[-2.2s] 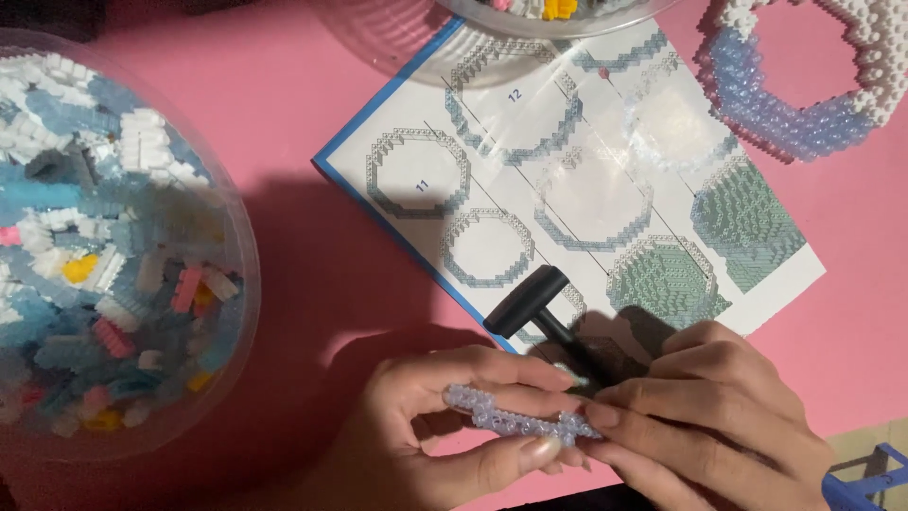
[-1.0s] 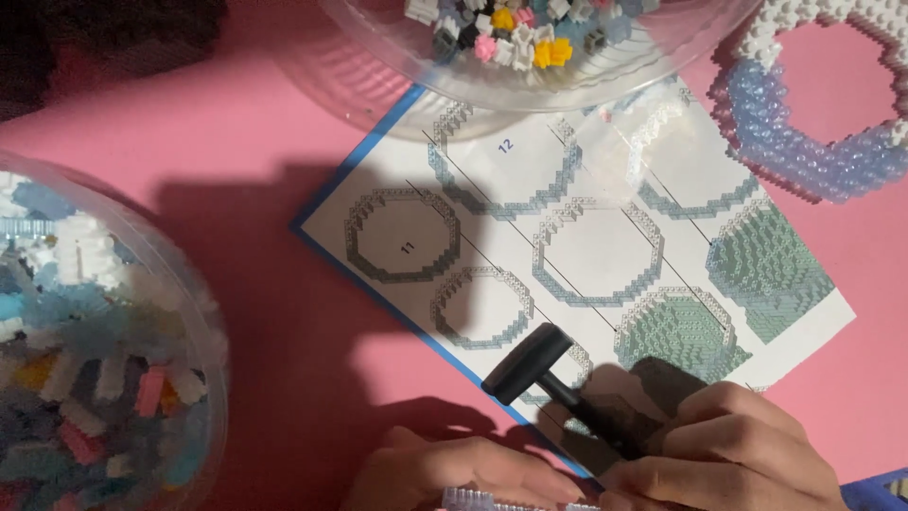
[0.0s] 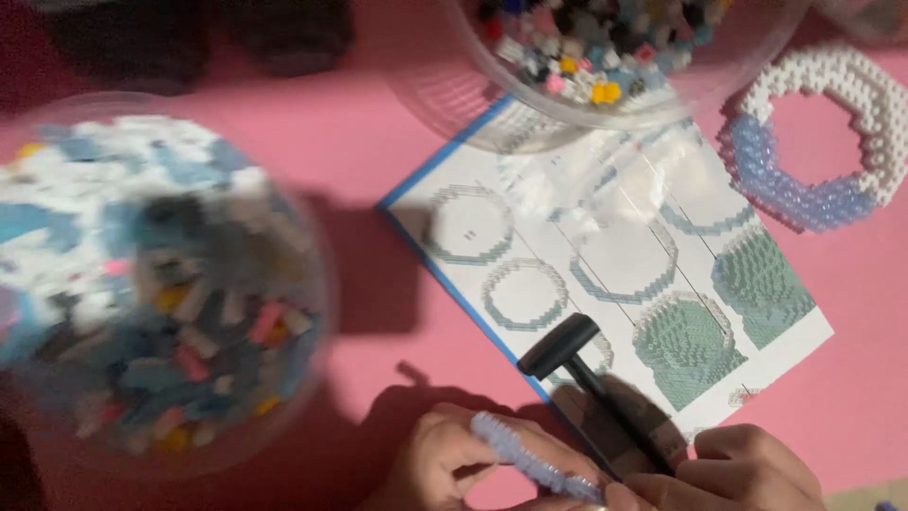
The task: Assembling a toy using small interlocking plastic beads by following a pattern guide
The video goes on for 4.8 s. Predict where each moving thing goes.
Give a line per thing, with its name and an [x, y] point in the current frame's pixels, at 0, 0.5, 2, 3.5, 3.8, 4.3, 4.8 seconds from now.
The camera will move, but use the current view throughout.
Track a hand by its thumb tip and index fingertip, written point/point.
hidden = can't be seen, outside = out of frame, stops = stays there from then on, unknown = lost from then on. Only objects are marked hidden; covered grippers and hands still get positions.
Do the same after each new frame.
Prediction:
translucent blue bead strip: [536, 466] [531, 461] [526, 457] [499, 418] [497, 416] stops
left hand: outside/[582, 482] outside/[595, 500] [579, 502]/outside [558, 434]/[579, 441] [560, 434]/[575, 442] [557, 435]/[573, 436] [558, 434]/[580, 431]
right hand: [622, 458]/[631, 491] [784, 187]/[811, 208] [715, 240]/[688, 214] [677, 365]/[674, 361] [680, 347]/[677, 356] [670, 361]/[675, 361] [667, 370]/[666, 367]

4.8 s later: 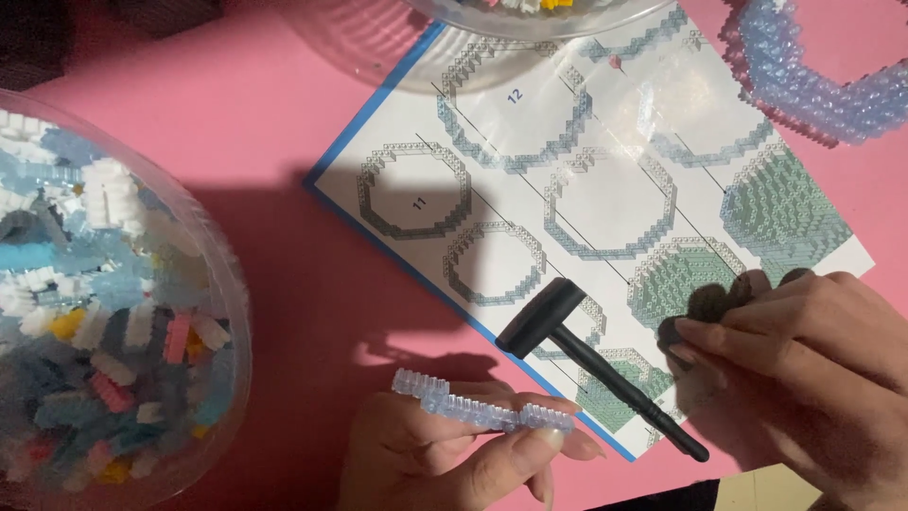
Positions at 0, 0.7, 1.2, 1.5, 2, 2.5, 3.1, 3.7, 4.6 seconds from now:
translucent blue bead strip: [481, 409] [485, 406] [488, 417] [495, 431] [526, 478] [548, 445] [546, 439] stops
tiny translucent blue brick: [671, 342] [665, 352] [669, 354] [676, 372] outside outside outside outside [586, 509]
left hand: [550, 433]/[577, 425] [548, 425]/[578, 434] [551, 455]/[562, 506] [554, 469]/outside outside outside outside outside outside
right hand: [681, 337]/[679, 334] [678, 373]/[677, 335] [691, 380]/[694, 357] [704, 388]/[703, 372] outside outside outside/[612, 495] outside/[608, 502] outside/[607, 497]

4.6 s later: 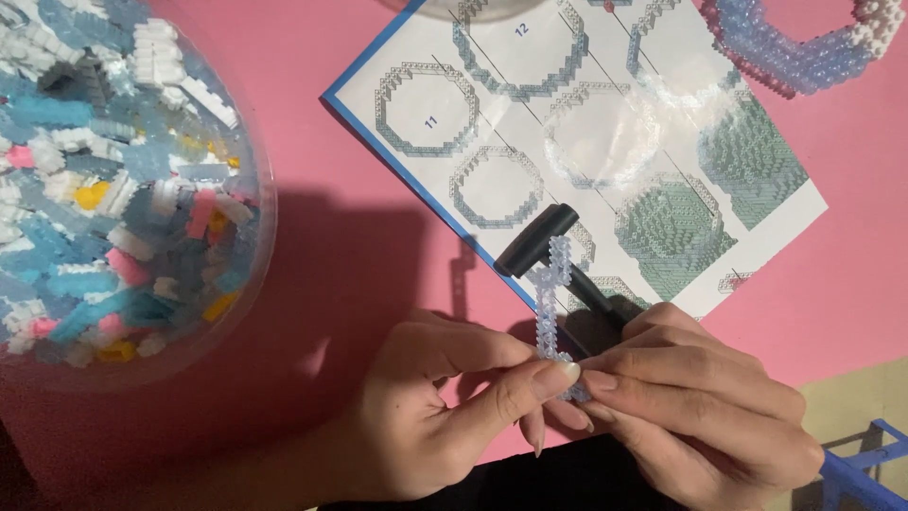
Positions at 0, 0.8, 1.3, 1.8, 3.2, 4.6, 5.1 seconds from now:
translucent blue bead strip: [548, 315] [541, 310] [534, 307] [542, 308] [539, 308] [534, 312] [527, 319]
tiny translucent blue brick: [579, 392] hidden hidden [573, 377] hidden [570, 374] [572, 376]
left hand: [561, 376]/[567, 406] [557, 361]/[565, 394] [549, 362]/[561, 385] [561, 363]/[549, 414] [562, 366]/[553, 405] [560, 366]/[533, 414] [556, 360]/[491, 420]
right hand: [590, 411]/[598, 378] [574, 395]/[577, 368] [590, 399]/[567, 365] [591, 423]/[586, 391] [559, 386]/[564, 377] [570, 413]/[566, 388] [555, 389]/[586, 392]

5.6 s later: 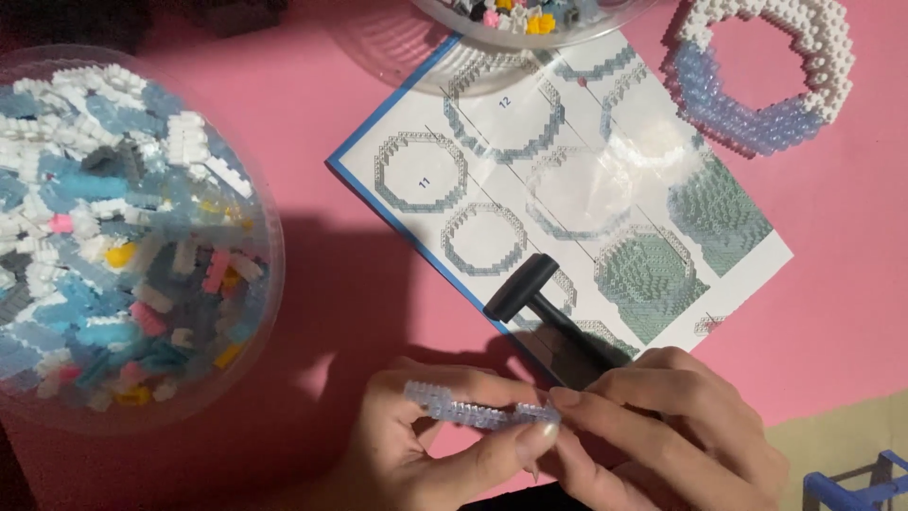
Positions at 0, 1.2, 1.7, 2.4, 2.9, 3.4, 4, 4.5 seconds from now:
translucent blue bead strip: [480, 413] hidden hidden hidden [507, 425] [518, 409] [493, 404] [496, 397]
small translucent blue brick: hidden hidden hidden hidden hidden [594, 246] [669, 291] [669, 296]
left hand: [552, 432]/[566, 424] [542, 445]/[542, 450] [531, 489]/[543, 462] [537, 467]/[556, 440] [547, 447]/[563, 423] [535, 425]/[558, 420] [549, 416]/[564, 409] [550, 402]/[561, 407]
right hand: [536, 424]/[558, 389] [589, 433]/[556, 404] [222, 254]/[200, 236] [239, 210]/[268, 231] [218, 216]/[268, 197] [637, 278]/[618, 254] [662, 306]/[678, 316] [679, 305]/[691, 275]

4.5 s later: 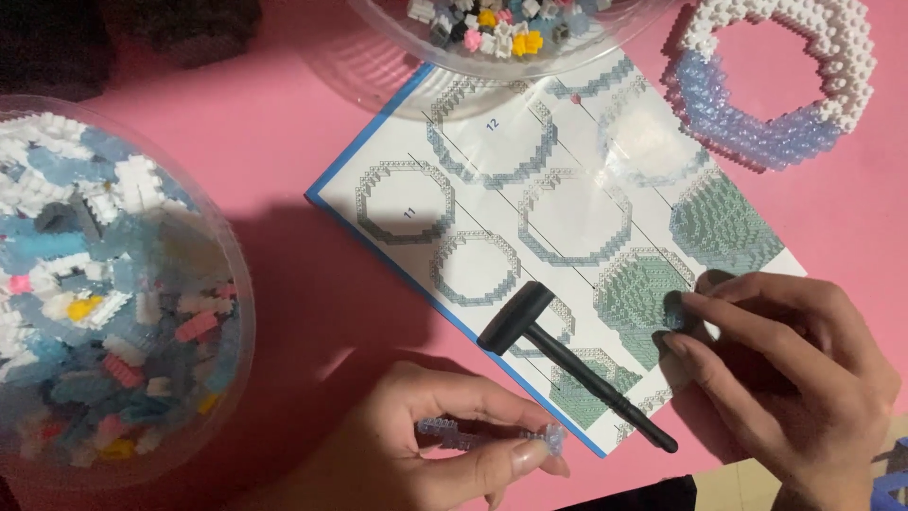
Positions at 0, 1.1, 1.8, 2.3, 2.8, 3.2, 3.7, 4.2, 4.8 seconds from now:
translucent blue bead strip: [490, 439] [484, 450] [479, 461] [484, 473] [484, 473] [484, 479] [506, 484] [506, 481] [492, 474]
small translucent blue brick: [674, 321] [672, 323] [576, 475] [560, 467] [554, 472] [555, 477] [552, 471] stops
left hand: [545, 448]/[558, 448] [546, 464]/[562, 475] [534, 469]/[553, 483] [538, 482]/[557, 492] [538, 488]/[549, 506] [537, 492]/[550, 506] [533, 464]/outside [528, 455]/[536, 509] outside/[540, 495]
right hand: [685, 331]/[697, 299] [682, 335]/[698, 313] [573, 490]/[594, 455] [561, 473]/[578, 442] [556, 489]/[573, 448] [555, 492]/[574, 449] [551, 484]/[566, 448] [545, 470]/[555, 456] [563, 479]/[554, 473]

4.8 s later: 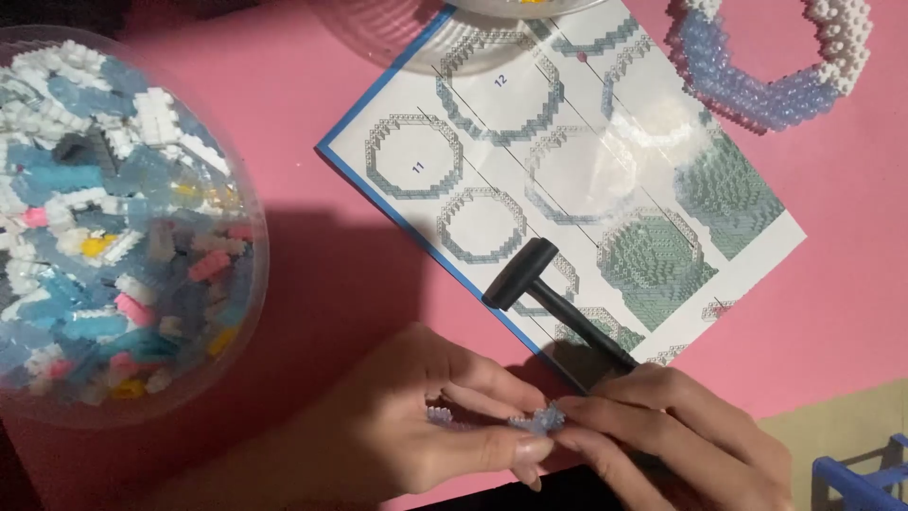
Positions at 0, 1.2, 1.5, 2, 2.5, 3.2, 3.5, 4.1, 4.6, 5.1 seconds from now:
translucent blue bead strip: [499, 420] [549, 411] [565, 416] [577, 397] [574, 379] [574, 394] [570, 401] [571, 399] [574, 399] [573, 409]
small translucent blue brick: [553, 416] [611, 404] [633, 402] [642, 376] [631, 356] [636, 371] [629, 381] [627, 375] [630, 376] [628, 383]
left hand: [546, 455]/[546, 441] [534, 397]/[546, 432] [531, 385]/[531, 469] [531, 377]/[528, 445] [523, 371]/[548, 421] [526, 358]/[547, 455] [524, 356]/[538, 456] [527, 362]/[532, 450] [530, 363]/[555, 425] [529, 376]/[529, 439]
right hand: [570, 420]/[561, 419] [608, 407]/[600, 414] [629, 405]/[627, 413] [552, 473]/[564, 403] [618, 447]/[625, 381] [644, 410]/[643, 396] [633, 403]/[631, 412] [631, 400]/[632, 407] [636, 411]/[632, 398] [632, 381]/[628, 392]

